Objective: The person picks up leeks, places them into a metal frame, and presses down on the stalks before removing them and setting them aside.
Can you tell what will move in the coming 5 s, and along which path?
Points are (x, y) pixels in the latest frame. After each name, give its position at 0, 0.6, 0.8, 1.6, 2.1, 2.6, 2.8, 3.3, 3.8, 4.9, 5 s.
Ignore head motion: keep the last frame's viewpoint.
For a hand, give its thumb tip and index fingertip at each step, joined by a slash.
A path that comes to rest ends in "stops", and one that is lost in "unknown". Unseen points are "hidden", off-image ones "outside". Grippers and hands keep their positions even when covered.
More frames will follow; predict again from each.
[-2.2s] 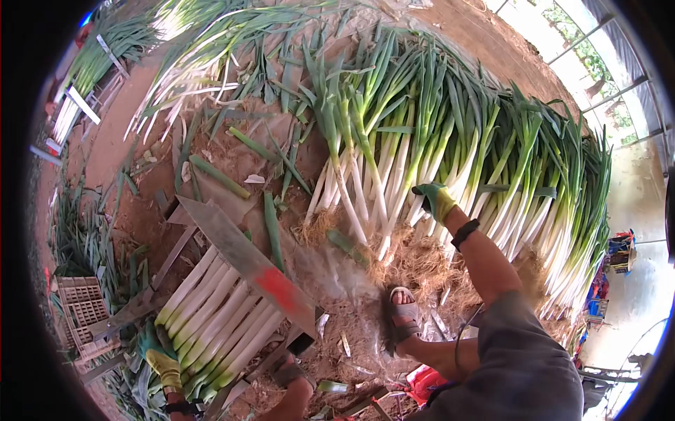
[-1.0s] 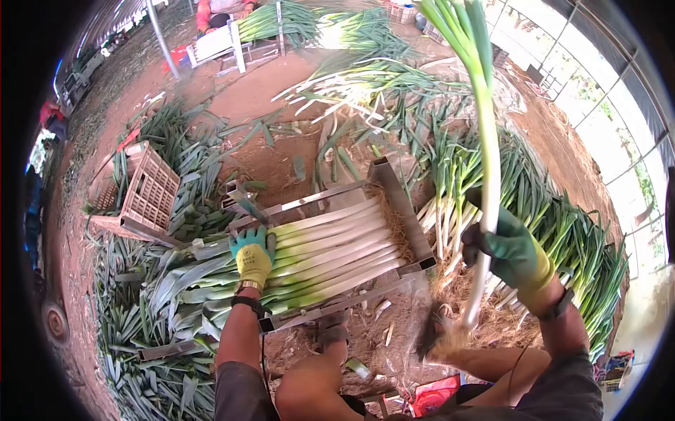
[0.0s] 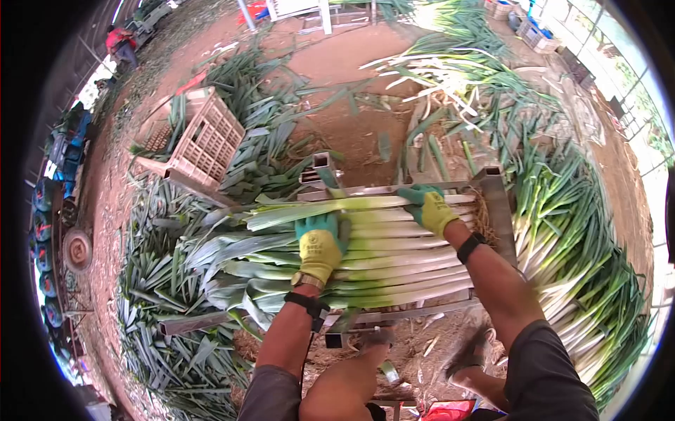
left hand: (346, 224)/(334, 213) (335, 220)/(330, 211) (331, 224)/(327, 209) (334, 227)/(332, 213) (338, 218)/(332, 201) (339, 224)/(335, 202) (337, 222)/(329, 200) (418, 333)/(421, 305) outside/(533, 419) (497, 386)/(500, 377) (498, 390)/(501, 380)
right hand: (406, 208)/(398, 191) (395, 209)/(397, 201) (393, 209)/(394, 203) (366, 212)/(368, 210) (369, 212)/(368, 204) (381, 221)/(387, 202) (380, 239)/(397, 216) (498, 399)/(490, 361) (504, 395)/(501, 378) (492, 399)/(494, 377) (490, 396)/(493, 377)

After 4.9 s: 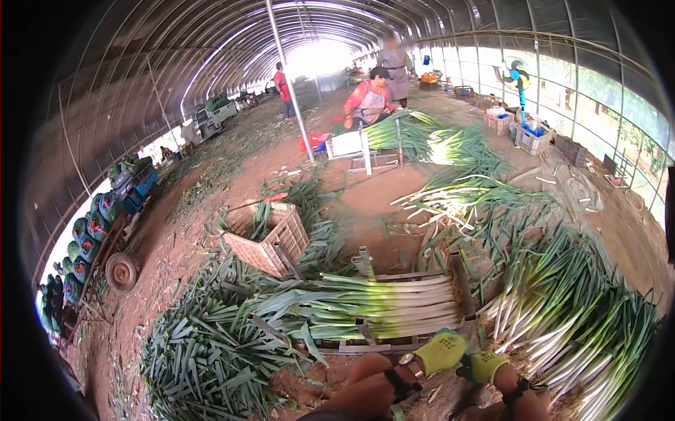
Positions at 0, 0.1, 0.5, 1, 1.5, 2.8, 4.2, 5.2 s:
thick leek with roots: hidden hidden hidden hidden hidden hidden (532, 325) (557, 300)
long leek with roots: hidden hidden hidden hidden hidden hidden (535, 326) (560, 302)
left hand: (458, 358)/(458, 350) (459, 360)/(459, 352) (463, 359)/(464, 352) (461, 359)/(465, 352) (454, 357)/(461, 349) (458, 361)/(466, 351) (468, 353)/(473, 343) (459, 366)/(466, 356)
right hand: (459, 372)/(461, 362) (459, 373)/(463, 365) (463, 373)/(468, 368) (470, 369)/(471, 359) (572, 345)/(574, 331) (498, 385)/(496, 388) (522, 324)/(526, 328) (560, 303)/(556, 304)

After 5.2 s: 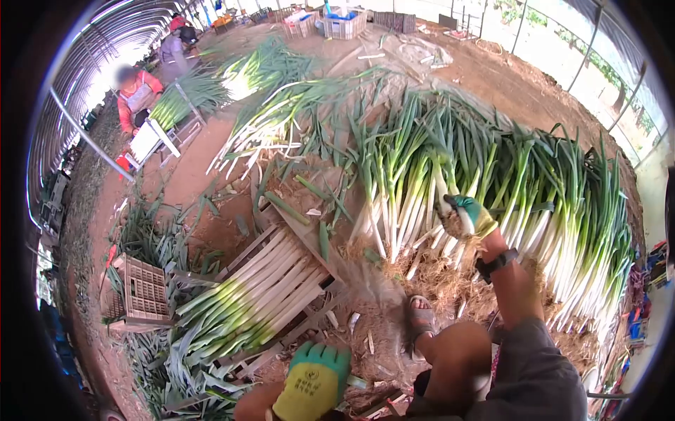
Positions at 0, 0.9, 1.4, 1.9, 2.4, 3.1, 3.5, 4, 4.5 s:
thick leek with roots: (441, 195) outside (275, 363) (249, 356) (259, 357) (234, 352) (254, 338) (271, 359) (274, 363)
long leek with roots: (447, 196) outside (294, 350) (341, 295) (329, 307) (301, 325) (274, 352) (282, 357) (288, 354)
left hand: (344, 370)/(345, 353) (384, 400)/(392, 376) (301, 374)/(307, 352) (227, 332)/(246, 315) (222, 331)/(247, 306) (214, 347)/(233, 304) (247, 334)/(262, 311) (271, 349)/(309, 348) (286, 378)/(307, 345)
right hand: (448, 197)/(442, 201) outside (278, 370)/(266, 326) (331, 283)/(310, 257) (319, 305)/(298, 291) (305, 340)/(285, 324) (278, 373)/(263, 351) (283, 381)/(280, 363) (291, 374)/(285, 364)

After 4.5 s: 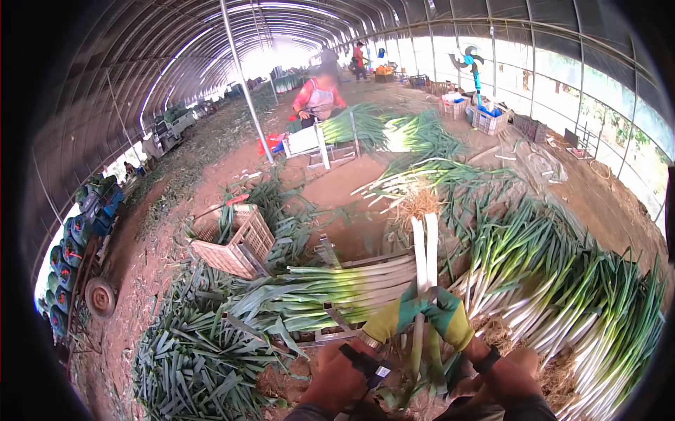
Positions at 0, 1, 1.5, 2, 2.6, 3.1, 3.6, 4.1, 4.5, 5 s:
thick leek with roots: (421, 289) (451, 315) (483, 335) (493, 339) (204, 182) (314, 258) (355, 315) (361, 317) (355, 319) (347, 315)
long leek with roots: (431, 287) (459, 316) (489, 339) (499, 345) (223, 186) (315, 262) (356, 319) (361, 321) (356, 323) (348, 319)
left hand: (431, 292)/(441, 290) (456, 353)/(450, 344) (462, 380)/(465, 369) (469, 377)/(467, 356) (232, 286)/(227, 255) (261, 271)/(267, 262) (320, 318)/(323, 309) (311, 323)/(313, 310) (310, 324)/(312, 311) (306, 356)/(303, 352)
right hand: (422, 304)/(420, 298) (489, 303)/(505, 273) (516, 305)/(511, 300) (540, 298)/(538, 296) (499, 232)/(490, 224) (373, 250)/(371, 242) (397, 306)/(396, 301) (404, 313)/(400, 304) (406, 312)/(402, 301) (406, 308)/(397, 299)

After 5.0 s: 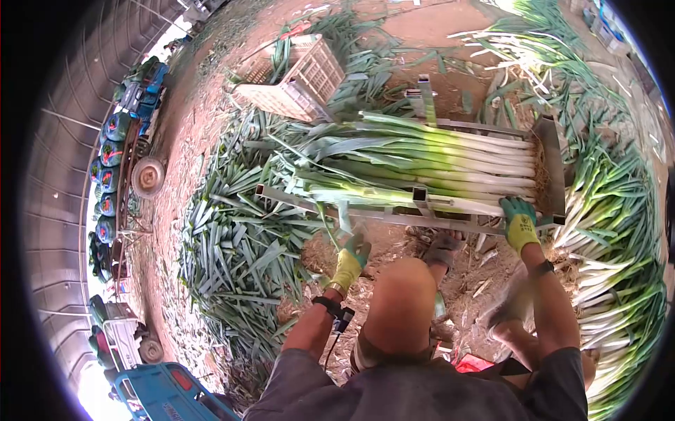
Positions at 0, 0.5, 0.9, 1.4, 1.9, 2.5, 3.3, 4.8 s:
left hand: (365, 241)/(362, 234) (331, 216)/(336, 211) (323, 193)/(316, 191) (313, 187)/(298, 187) (303, 176)/(295, 165) (341, 233)/(339, 226) (325, 199)/(320, 191) (339, 204)/(342, 171)

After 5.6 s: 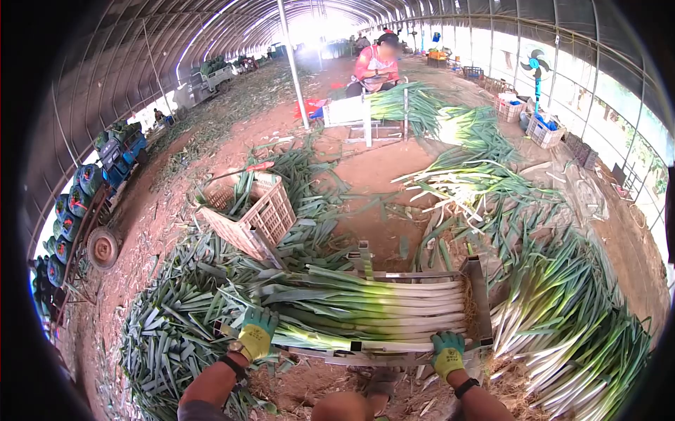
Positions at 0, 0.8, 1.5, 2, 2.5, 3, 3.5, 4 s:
left hand: (271, 335)/(273, 314) (253, 313)/(247, 307) (305, 345)/(313, 324) (452, 389)/(476, 375) outside/(508, 409) (480, 393)/(494, 378) (481, 385)/(493, 370) (476, 384)/(487, 370)
right hand: (436, 352)/(432, 340) (435, 351)/(432, 338) (440, 354)/(438, 339) (595, 338)/(592, 323) (539, 390)/(538, 384) (500, 339)/(509, 339) (511, 336)/(508, 331) (514, 341)/(514, 341)

